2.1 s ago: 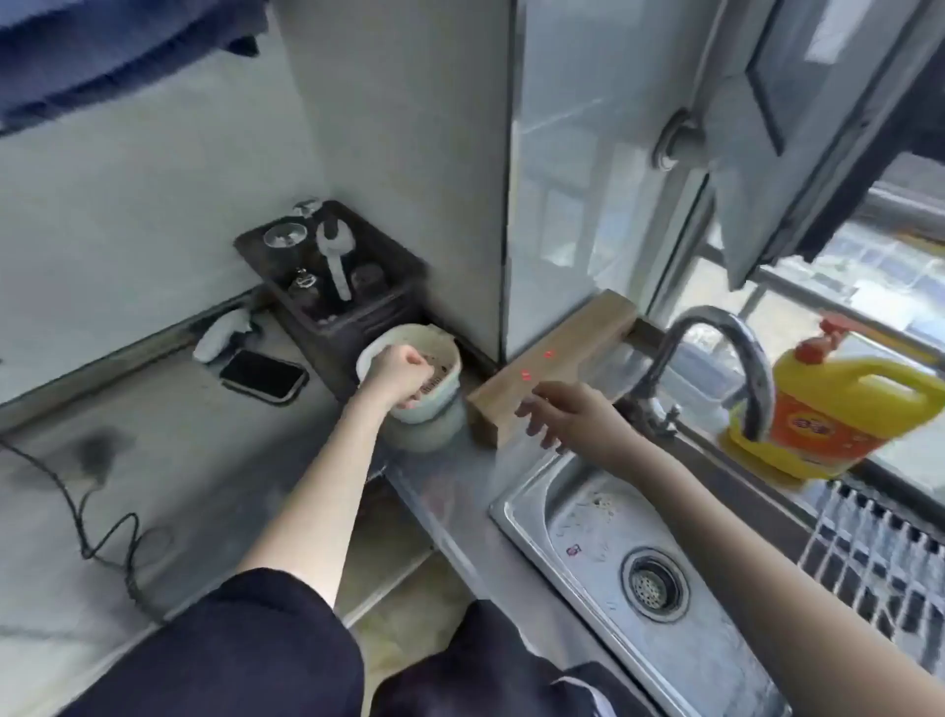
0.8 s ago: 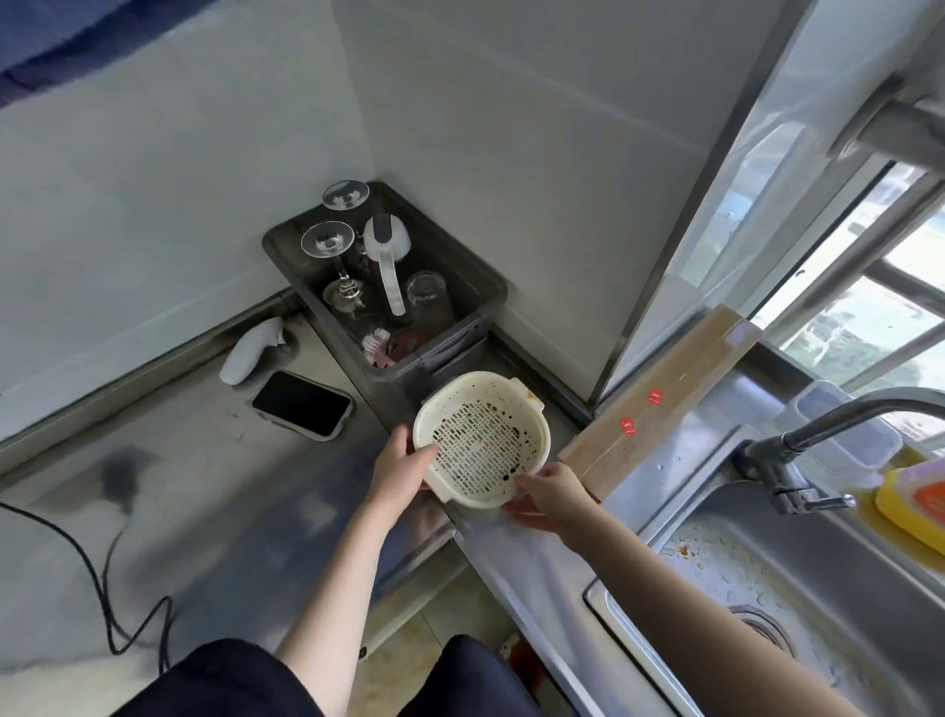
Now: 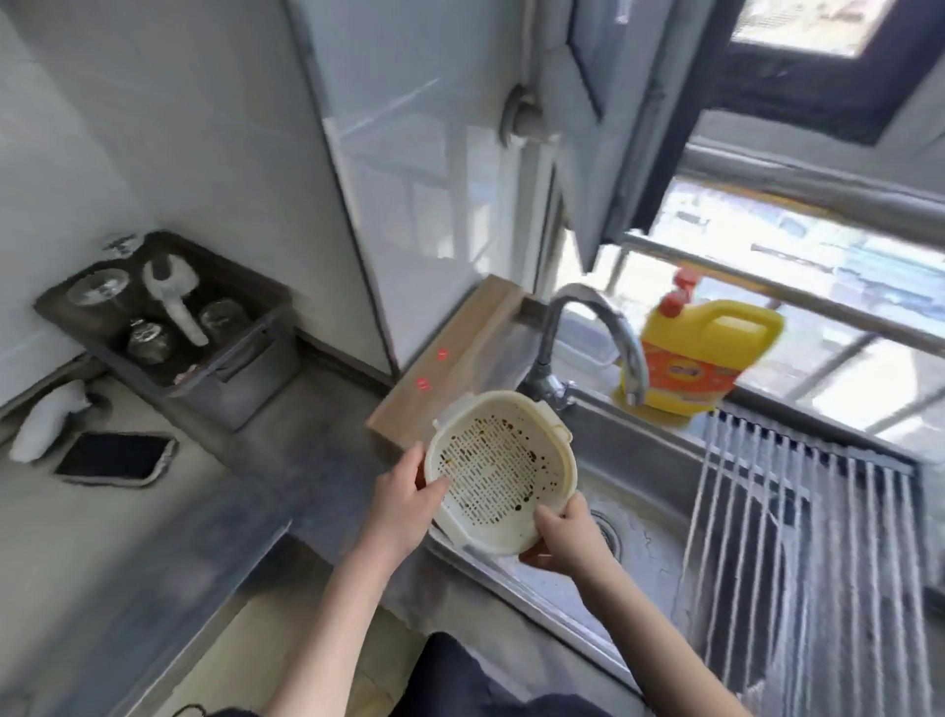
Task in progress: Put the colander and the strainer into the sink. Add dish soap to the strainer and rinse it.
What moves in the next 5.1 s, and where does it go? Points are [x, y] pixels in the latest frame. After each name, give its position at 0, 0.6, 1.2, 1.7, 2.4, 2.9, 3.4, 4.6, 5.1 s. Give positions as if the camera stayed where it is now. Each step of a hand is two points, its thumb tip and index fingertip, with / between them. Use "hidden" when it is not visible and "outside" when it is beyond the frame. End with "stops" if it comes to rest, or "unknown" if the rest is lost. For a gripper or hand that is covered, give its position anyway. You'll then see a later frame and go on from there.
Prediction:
cream perforated colander: [499, 472] [608, 525] [579, 509] [596, 496] [682, 536] [674, 538] [665, 495] stops
translucent plastic strainer bowl: [499, 482] [588, 540] [534, 514] [529, 504] [538, 505] [551, 499] [597, 467] [671, 373] [664, 372]
left hand: [446, 472]/[449, 462] [542, 530]/[546, 515] [526, 466]/[537, 484] [526, 483]/[516, 471] [515, 473]/[507, 458] [522, 479]/[518, 465] [568, 478]/[563, 445] [628, 359]/[612, 353] [621, 353]/[600, 352]
right hand: [540, 514]/[542, 499] [622, 581]/[627, 568] [596, 577]/[618, 551] [598, 570]/[622, 554] [673, 586]/[635, 600] [624, 568]/[630, 576] [698, 474]/[697, 464] [680, 276]/[668, 281] [674, 282]/[662, 285]

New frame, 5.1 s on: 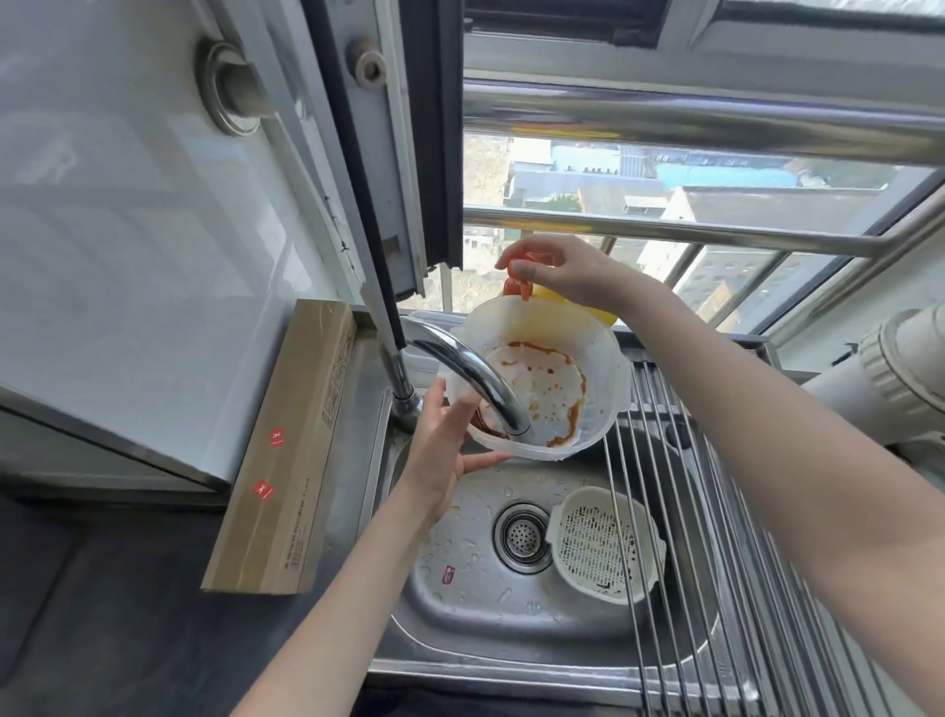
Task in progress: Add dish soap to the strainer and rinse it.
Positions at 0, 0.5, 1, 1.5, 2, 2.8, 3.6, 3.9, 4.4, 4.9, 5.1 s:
translucent plastic strainer bowl: [537, 377] [533, 376] [537, 378] [534, 417] [513, 530] [500, 532] [492, 528] [497, 532] [501, 528] [523, 543] [530, 529]
left hand: [486, 387]/[462, 367] [482, 385]/[460, 365] [485, 389]/[476, 368] [477, 428]/[481, 404] [457, 549]/[464, 502] [451, 548]/[435, 509] [446, 544]/[451, 511] [450, 550]/[448, 510] [451, 544]/[446, 505] [464, 550]/[473, 499] [470, 543]/[480, 494]
right hand: [512, 266]/[500, 270] [512, 270]/[497, 278] [517, 264]/[500, 274] [554, 207]/[534, 204] [499, 384]/[483, 378] [441, 418]/[439, 426] [448, 425]/[449, 436] [462, 441]/[465, 452] [463, 440]/[467, 452] [599, 519]/[582, 486] [597, 503]/[577, 513]

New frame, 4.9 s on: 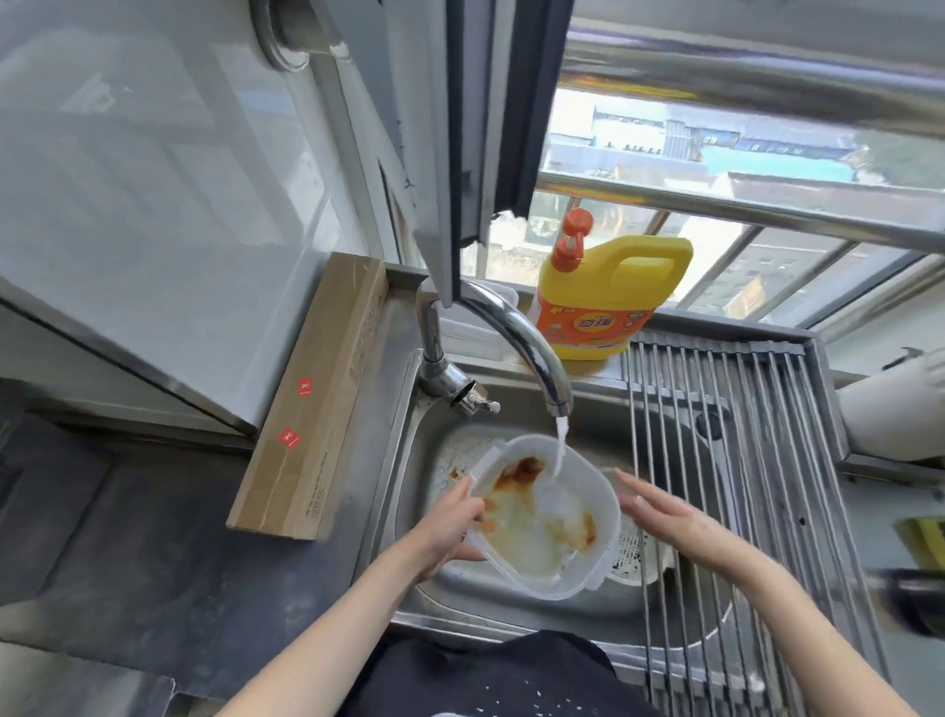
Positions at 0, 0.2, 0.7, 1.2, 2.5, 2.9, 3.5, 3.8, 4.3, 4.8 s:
translucent plastic strainer bowl: [540, 516] [548, 503] [531, 482] [557, 472] [512, 481] [513, 505] [517, 491] [515, 491] [536, 484] [563, 476]
left hand: [482, 517]/[494, 468] [487, 511]/[500, 464] [471, 403]/[492, 428] [475, 416]/[497, 437] [489, 513]/[482, 487] [487, 525]/[467, 475] [488, 513]/[472, 467] [490, 517]/[470, 465] [502, 504]/[491, 457] [480, 390]/[505, 407]
right hand: [621, 501]/[606, 466] [620, 485]/[597, 493] [602, 484]/[581, 459] [626, 485]/[611, 466] [598, 442]/[575, 454] [490, 420]/[466, 410] [478, 394]/[506, 405] [479, 405]/[489, 402] [581, 435]/[580, 426] [610, 493]/[601, 485]

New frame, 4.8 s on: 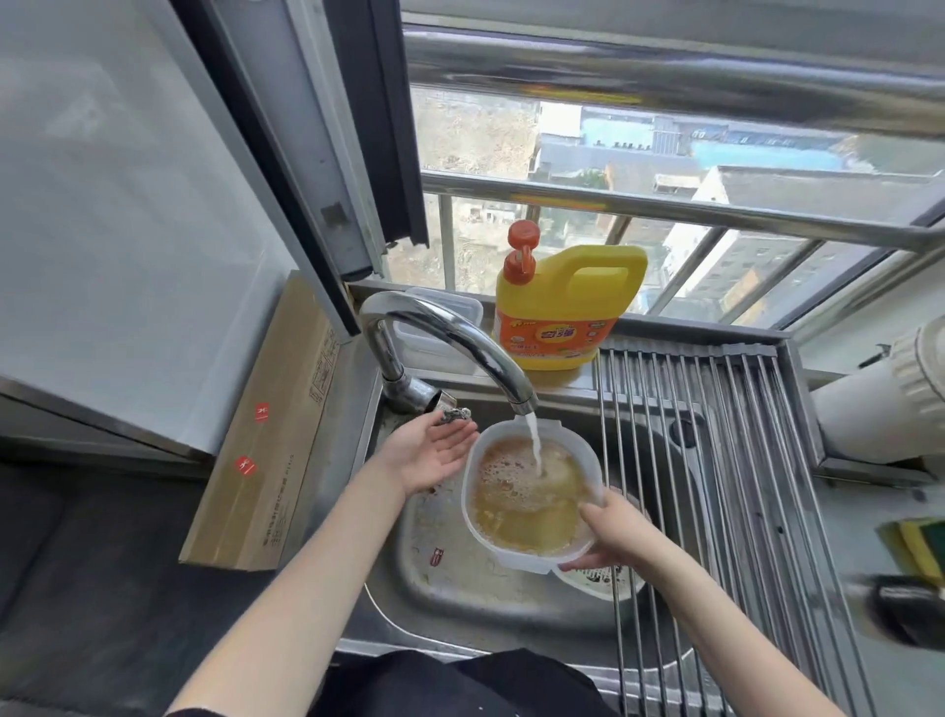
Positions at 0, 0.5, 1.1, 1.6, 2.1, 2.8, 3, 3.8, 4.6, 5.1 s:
translucent plastic strainer bowl: [532, 492] [524, 493] [467, 530] [447, 516] [454, 515] [456, 503] [463, 503] [475, 497] [487, 491] [512, 510]
chrome faucet lever handle: [450, 411] [434, 393] [440, 403] [440, 401] [441, 397] [443, 396] [445, 401] [443, 408] stops
left hand: [443, 407]/[469, 423] [442, 409]/[436, 391] [417, 549]/[433, 538] [402, 550]/[413, 536] [407, 535]/[409, 522] [409, 524]/[420, 506] [418, 524]/[425, 508] [421, 520]/[434, 505] [436, 504]/[440, 500] [464, 524]/[471, 507]
right hand: [579, 509]/[570, 500] [575, 509]/[560, 494] [514, 509]/[516, 506] [436, 402]/[442, 387] [439, 394]/[434, 400] [449, 375]/[439, 403] [456, 386]/[445, 406] [470, 394]/[452, 412] [435, 440]/[453, 425] [567, 489]/[588, 484]

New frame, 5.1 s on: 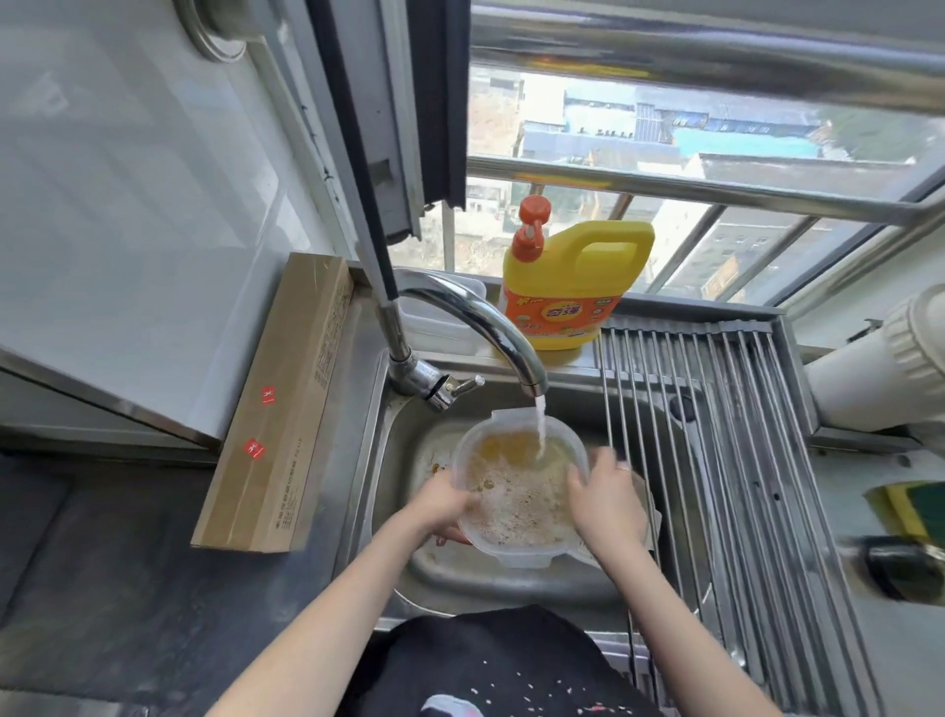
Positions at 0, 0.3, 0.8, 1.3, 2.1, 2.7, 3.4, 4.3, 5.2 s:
translucent plastic strainer bowl: [521, 486] [521, 480] [539, 466] [545, 482] [531, 459] [522, 458] [535, 465] [520, 469] [507, 471]
left hand: [474, 501]/[480, 485] [483, 487]/[487, 476] [485, 453]/[491, 447] [488, 455]/[493, 471] [485, 495]/[500, 470] [475, 493]/[490, 469] [478, 436]/[477, 460] [464, 477]/[472, 458] [463, 478]/[470, 482]
right hand: [576, 463]/[595, 459] [579, 465]/[580, 481] [532, 479]/[533, 429] [526, 507]/[515, 472] [603, 469]/[586, 450] [586, 442]/[583, 415] [504, 502]/[503, 468] [581, 472]/[538, 454] [561, 442]/[561, 446]

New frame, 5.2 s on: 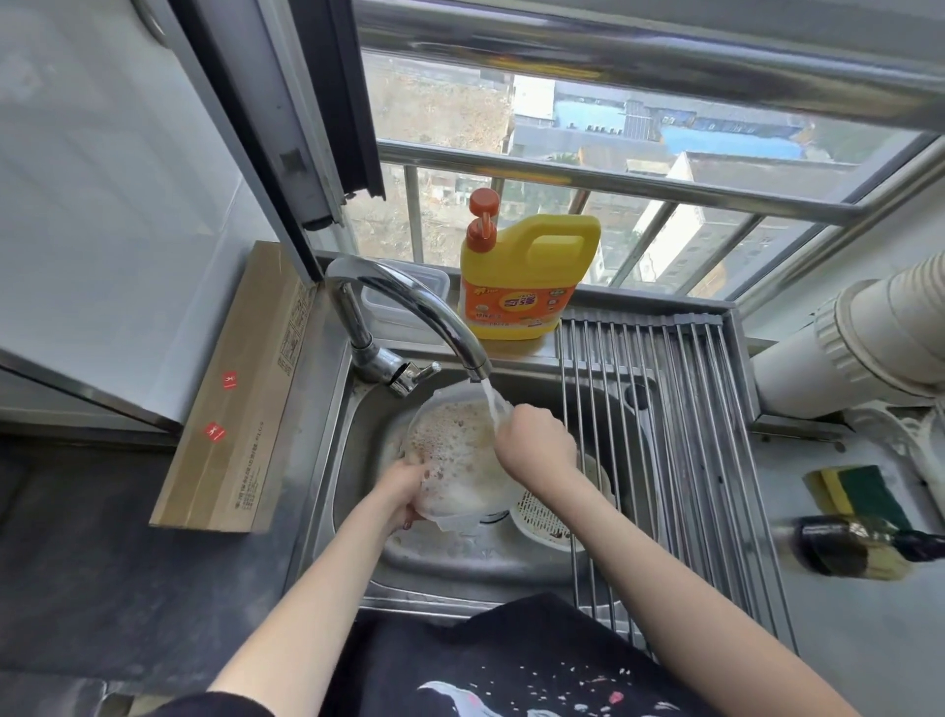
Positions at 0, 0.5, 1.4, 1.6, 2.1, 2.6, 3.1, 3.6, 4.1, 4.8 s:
translucent plastic strainer bowl: [465, 455] [479, 467] [441, 467] [467, 442] [475, 445] [504, 455] [511, 427] [540, 420] [523, 454] [481, 460]
left hand: [424, 462]/[432, 467] [466, 496]/[470, 515] [404, 505]/[404, 482] [453, 460]/[436, 414] [432, 487]/[437, 447] [450, 488]/[471, 455] [479, 434]/[478, 435] [471, 400]/[482, 430] [459, 443]/[460, 448] [415, 446]/[417, 450]
right hand: [514, 426]/[515, 430] [486, 409]/[512, 429] [514, 429]/[480, 458] [533, 400]/[509, 417] [504, 453]/[474, 422] [485, 484]/[462, 426] [520, 514]/[519, 511] [526, 446]/[528, 377] [475, 487]/[471, 426] [488, 478]/[457, 428]

